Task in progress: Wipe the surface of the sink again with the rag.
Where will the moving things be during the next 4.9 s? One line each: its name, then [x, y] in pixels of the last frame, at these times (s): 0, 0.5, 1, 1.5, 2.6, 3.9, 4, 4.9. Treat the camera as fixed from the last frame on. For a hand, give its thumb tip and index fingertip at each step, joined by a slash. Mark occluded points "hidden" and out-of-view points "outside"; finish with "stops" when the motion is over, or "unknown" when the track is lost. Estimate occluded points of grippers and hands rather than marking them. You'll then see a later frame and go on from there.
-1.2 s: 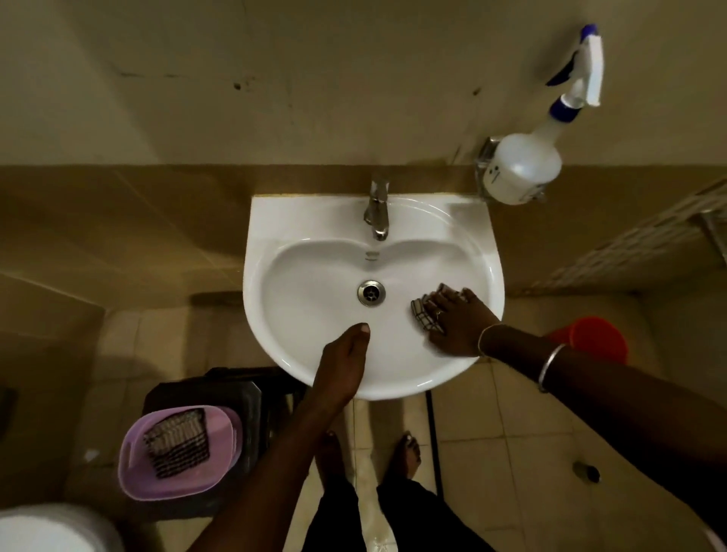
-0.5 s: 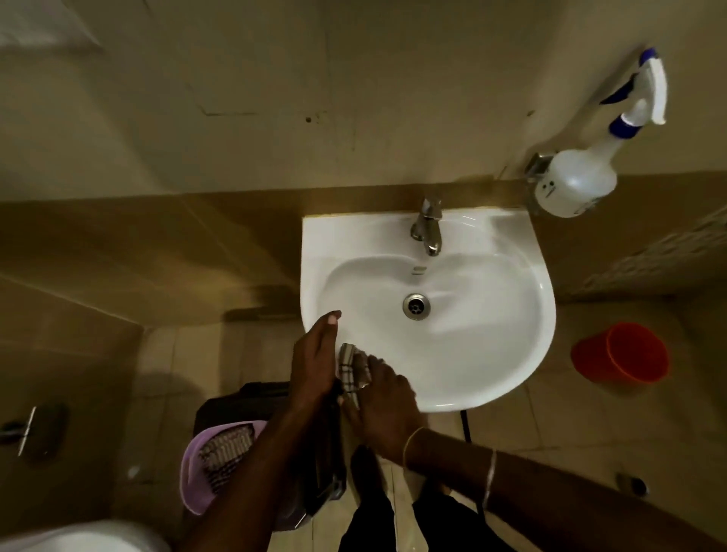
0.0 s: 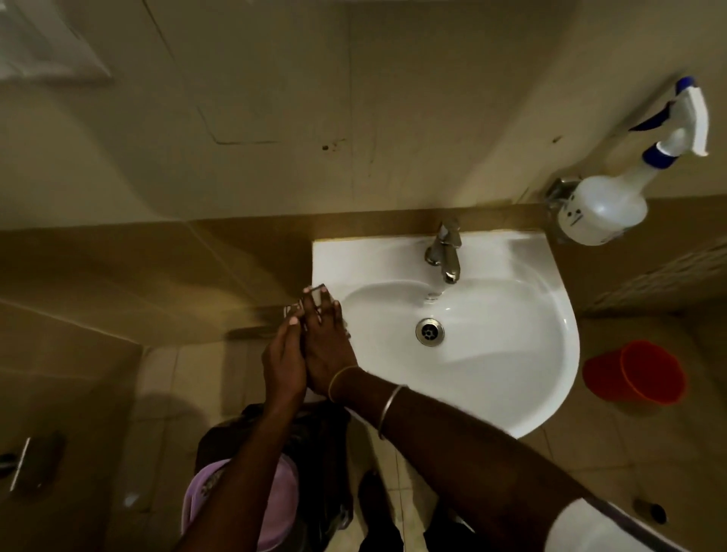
cream checkered rag: [311, 305] [311, 258] [345, 258] [483, 273] [492, 424] [237, 526] [236, 529] [257, 491]
left hand: [293, 323]/[303, 309] [303, 273]/[308, 259] [312, 332]/[320, 320] [361, 354]/[360, 340] [414, 419]/[419, 405] [224, 516]/[235, 498] [227, 526]/[231, 505] [244, 513]/[251, 495]
right hand: [295, 341]/[294, 306] [302, 283]/[300, 266] [346, 285]/[337, 255] [506, 297]/[481, 274] [487, 474]/[464, 433] [239, 526]/[246, 503] [241, 530]/[246, 507] [261, 505]/[269, 481]

